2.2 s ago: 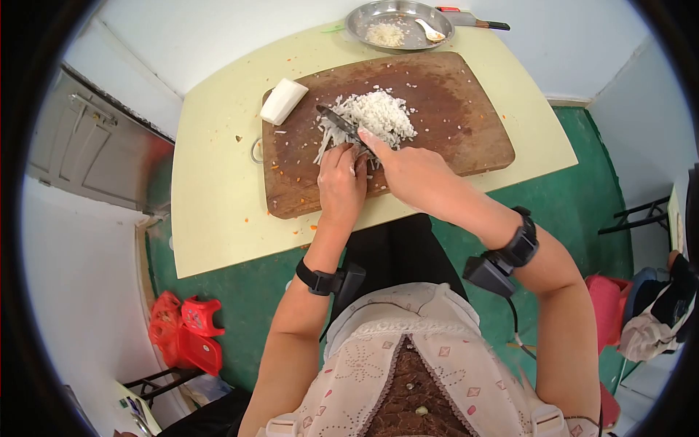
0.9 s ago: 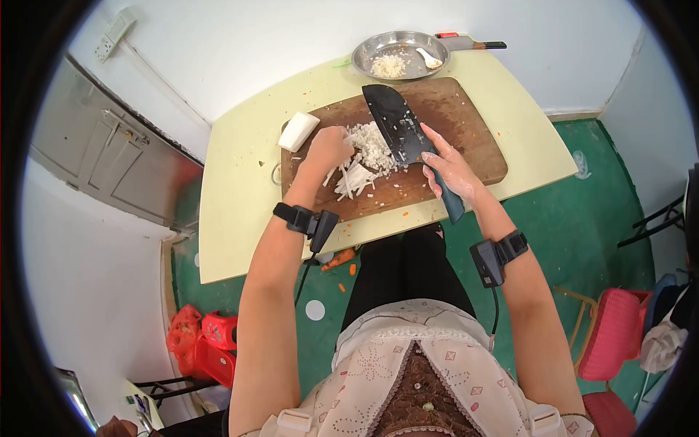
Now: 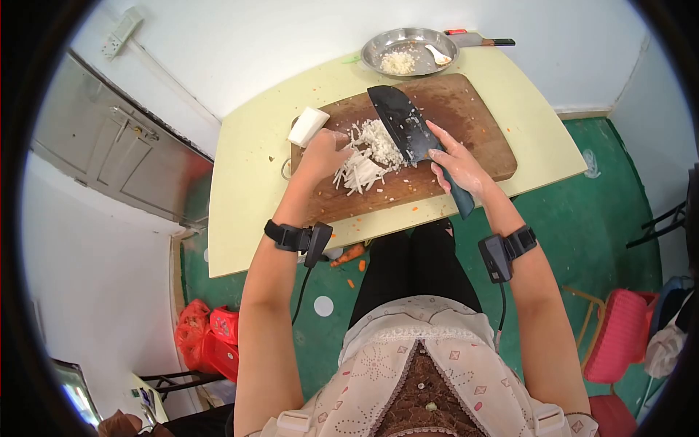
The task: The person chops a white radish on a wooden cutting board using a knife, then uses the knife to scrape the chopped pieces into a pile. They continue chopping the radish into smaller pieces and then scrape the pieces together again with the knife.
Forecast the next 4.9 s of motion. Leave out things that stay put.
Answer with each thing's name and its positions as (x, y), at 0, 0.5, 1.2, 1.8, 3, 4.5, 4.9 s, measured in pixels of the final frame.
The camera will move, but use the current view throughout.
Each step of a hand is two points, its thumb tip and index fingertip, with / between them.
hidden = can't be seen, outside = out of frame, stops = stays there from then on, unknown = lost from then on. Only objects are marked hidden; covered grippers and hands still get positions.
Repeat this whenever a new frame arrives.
black kitchen knife: (413, 135) (393, 138) (403, 138) (387, 147) (377, 147) (363, 148) (361, 150)
left hand: (347, 150)/(342, 142) (348, 142)/(343, 135) (350, 133)/(354, 123) (351, 144)/(348, 143) (344, 149)/(342, 141) (355, 159)/(351, 155) (355, 160)/(349, 157)
right hand: (432, 155)/(427, 126) (412, 157)/(406, 125) (424, 160)/(418, 127) (412, 172)/(402, 139) (404, 170)/(396, 142) (393, 165)/(369, 138) (393, 161)/(366, 141)

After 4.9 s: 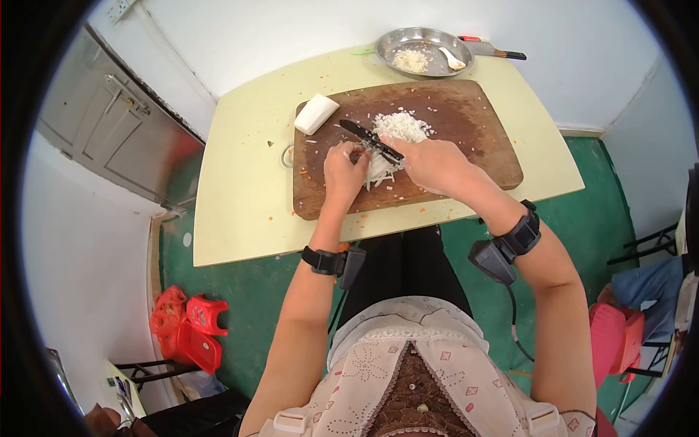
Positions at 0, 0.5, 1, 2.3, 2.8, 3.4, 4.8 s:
black kitchen knife: (378, 144) (383, 142) (365, 141) (385, 145) (381, 150) (357, 136) (384, 147)
bunch of white radish strips: (377, 167) (375, 165) (377, 167) (372, 163) (371, 163) (362, 157) (372, 163)
left hand: (366, 154)/(359, 151) (365, 155)/(360, 152) (365, 156)/(360, 154) (379, 172)/(364, 154) (378, 169)/(371, 161) (374, 169)/(371, 163) (369, 168)/(368, 161)
right hand: (410, 160)/(384, 136) (413, 158)/(389, 131) (407, 168)/(380, 141) (421, 174)/(401, 138) (418, 184)/(397, 149) (399, 178)/(379, 144) (418, 175)/(399, 137)

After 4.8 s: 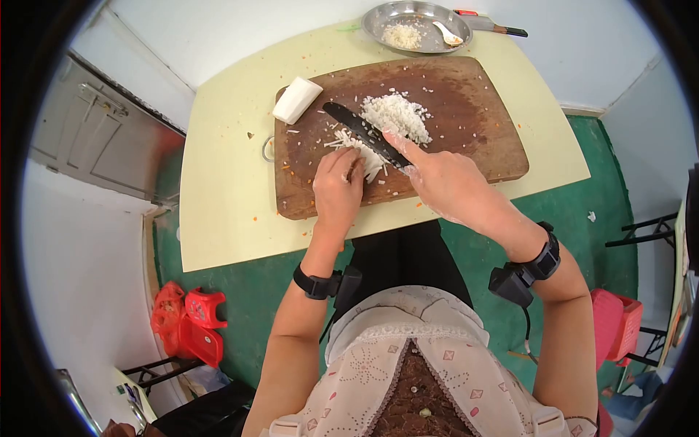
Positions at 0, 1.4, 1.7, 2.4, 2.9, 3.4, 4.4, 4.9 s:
left hand: (357, 161)/(356, 153) (363, 165)/(359, 158) (363, 166)/(360, 158) (362, 166)/(358, 161) (363, 165)/(358, 161) (360, 164)/(355, 157) (343, 134)/(339, 139) (341, 154)/(339, 153)
right hand: (414, 171)/(390, 128) (427, 185)/(396, 143) (426, 182)/(395, 139) (413, 178)/(389, 135) (412, 180)/(384, 140) (404, 166)/(381, 125) (408, 177)/(386, 132) (417, 170)/(397, 126)

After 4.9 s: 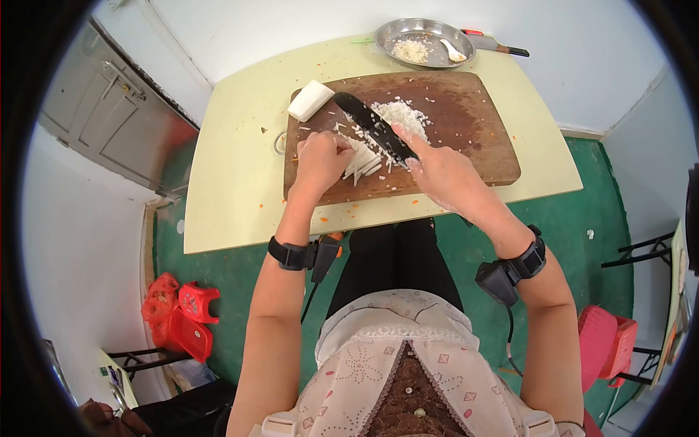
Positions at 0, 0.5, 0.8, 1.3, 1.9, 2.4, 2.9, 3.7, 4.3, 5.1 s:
black kitchen knife: (383, 132) (386, 138) (389, 135) (388, 130) (378, 136) (368, 139) (356, 131) (363, 138) stops
left hand: (347, 150)/(346, 150) (373, 172)/(338, 129) (369, 172)/(345, 130) (364, 161)/(348, 134) (368, 162)/(350, 137) (363, 161)/(356, 149) (360, 158)/(357, 148) stops
right hand: (414, 164)/(398, 124) (418, 169)/(405, 136) (422, 167)/(409, 133) (417, 162)/(403, 128) (412, 160)/(395, 128) (413, 169)/(392, 137) (396, 166)/(380, 130) (405, 169)/(387, 137) stops

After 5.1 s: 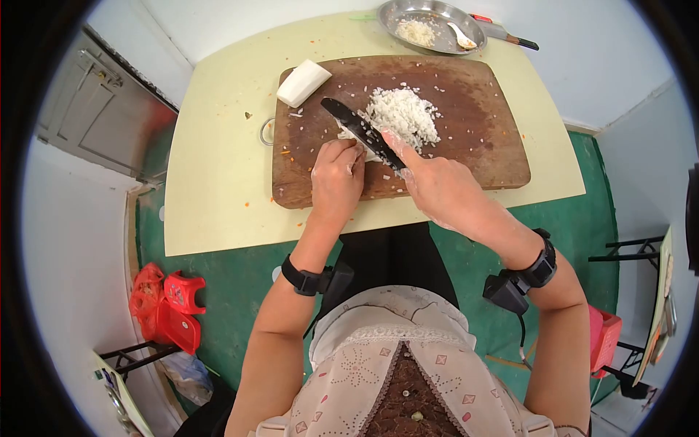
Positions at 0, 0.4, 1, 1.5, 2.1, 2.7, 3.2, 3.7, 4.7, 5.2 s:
black kitchen knife: (368, 135) (358, 127) (363, 138) (347, 126) (359, 140) (355, 136) (357, 145) (342, 138) (347, 141) (364, 134)
left hand: (360, 154)/(359, 148) (362, 157)/(359, 146) (363, 159)/(359, 150) (361, 158)/(359, 150) (356, 159)/(352, 155) (354, 158)/(354, 151) (351, 161)/(351, 156) (352, 163)/(353, 156) (356, 167)/(354, 161) (352, 159)/(350, 149)
right hand: (415, 177)/(393, 134) (398, 162)/(379, 122) (414, 176)/(391, 135) (391, 162)/(370, 122) (413, 178)/(387, 137) (399, 163)/(373, 125) (409, 175)/(380, 137) (394, 177)/(368, 138) (396, 175)/(369, 138) (404, 163)/(400, 131)

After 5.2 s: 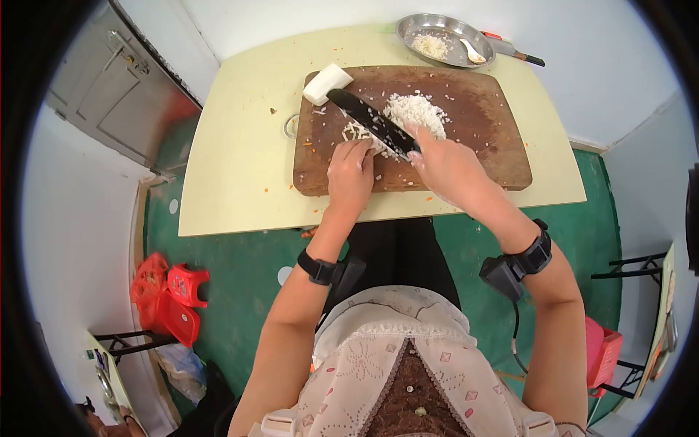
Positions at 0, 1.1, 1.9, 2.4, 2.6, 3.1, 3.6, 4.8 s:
black kitchen knife: (382, 128) (379, 130) (378, 131) (372, 134) (357, 131) (375, 126) stops
right hand: (416, 155)/(413, 128) (412, 156)/(396, 124) (410, 149)/(392, 120) (414, 160)/(394, 130) (397, 159)/(376, 129) (419, 155)/(394, 121) (407, 150)/(393, 118) (401, 153)/(388, 119)

